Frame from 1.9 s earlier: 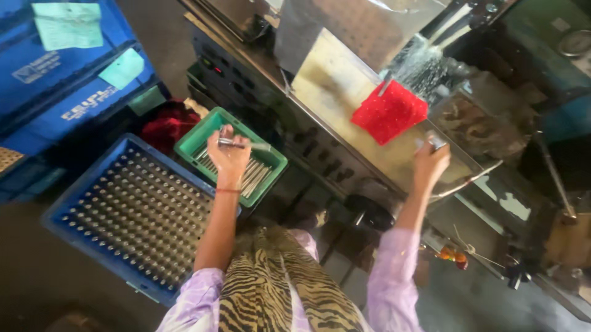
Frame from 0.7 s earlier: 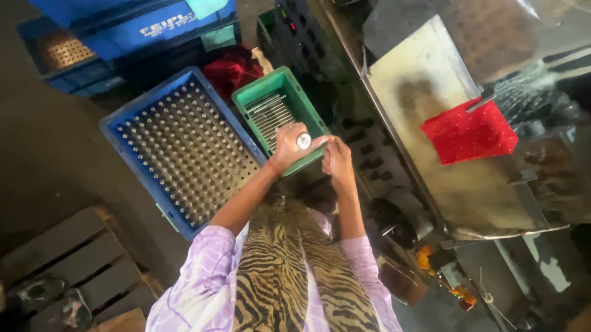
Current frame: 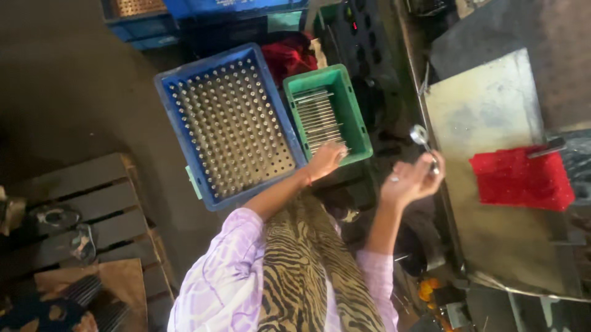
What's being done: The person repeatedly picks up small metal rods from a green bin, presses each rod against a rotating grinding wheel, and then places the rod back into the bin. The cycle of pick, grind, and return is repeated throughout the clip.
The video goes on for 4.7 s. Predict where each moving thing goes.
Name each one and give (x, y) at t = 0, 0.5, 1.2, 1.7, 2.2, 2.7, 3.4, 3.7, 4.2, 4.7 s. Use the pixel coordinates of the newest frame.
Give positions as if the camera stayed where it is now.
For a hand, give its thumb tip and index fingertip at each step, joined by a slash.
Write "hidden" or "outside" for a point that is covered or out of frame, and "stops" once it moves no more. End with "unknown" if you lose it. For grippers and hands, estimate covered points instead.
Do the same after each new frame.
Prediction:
metal ring clamp with handle: (424, 143) (412, 186) (382, 167) (380, 157) (388, 159) (395, 179) (421, 205) (427, 207) (512, 206) (532, 150)
thin steel rod: hidden hidden (307, 142) (355, 170) (382, 154) (390, 172) (395, 200) (399, 202) (469, 203) (550, 133)
left hand: (345, 153)/(348, 150) (280, 151)/(277, 154) (302, 113)/(317, 114) (379, 159)/(385, 146) (397, 170)/(395, 158) (406, 189)/(403, 180) (430, 208)/(428, 202) (438, 212)/(430, 205) (527, 218)/(526, 218) (584, 129)/(577, 127)
right hand: (428, 157)/(431, 156) (415, 196)/(420, 195) (390, 177)/(392, 172) (391, 173)/(392, 167) (407, 177)/(389, 182) (399, 200)/(400, 196) (407, 227)/(409, 241) (419, 228)/(418, 245) (506, 247)/(506, 265) outside

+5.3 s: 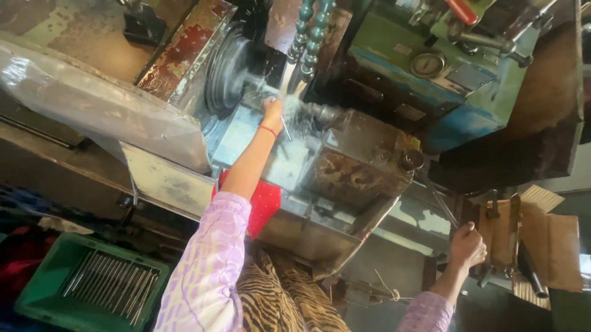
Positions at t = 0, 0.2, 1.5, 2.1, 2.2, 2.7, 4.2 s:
metal ring clamp with handle: (281, 123) (281, 123) (280, 92) (264, 90) (265, 90) (265, 88) hidden
thin steel rod: (274, 107) (275, 106) (295, 101) (282, 98) (284, 97) (285, 97) hidden
thin steel rod: (284, 98) (284, 98) (290, 104) (277, 100) (278, 100) (279, 99) (184, 200)
metal ring clamp with handle: hidden hidden (275, 93) (259, 95) (260, 95) (261, 93) (184, 201)
left hand: (284, 93)/(280, 90) (284, 93)/(279, 89) (297, 94)/(283, 84) (288, 90)/(267, 79) (288, 89)/(267, 77) (288, 87)/(267, 77) (200, 197)/(182, 201)
right hand: (472, 218)/(468, 229) (474, 218)/(468, 229) (481, 221)/(473, 230) (476, 225)/(468, 234) (474, 227)/(467, 235) (460, 235)/(465, 244) (357, 274)/(352, 270)

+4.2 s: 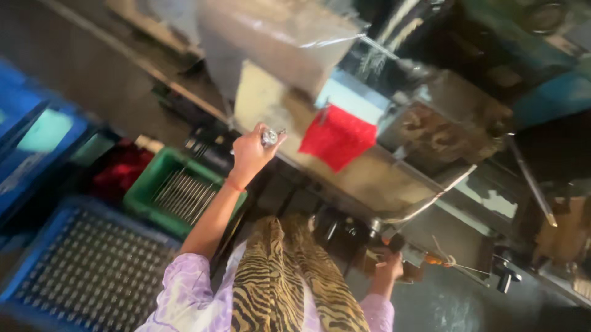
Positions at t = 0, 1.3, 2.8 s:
thin steel rod: (269, 137) (199, 185) (233, 209)
metal ring clamp with handle: (270, 137) (204, 189) (288, 205)
left hand: (284, 136)/(268, 137) (205, 174)/(205, 191) (177, 241)/(176, 243)
right hand: (404, 243)/(399, 240) (219, 188)/(221, 181) (296, 209)/(297, 203)

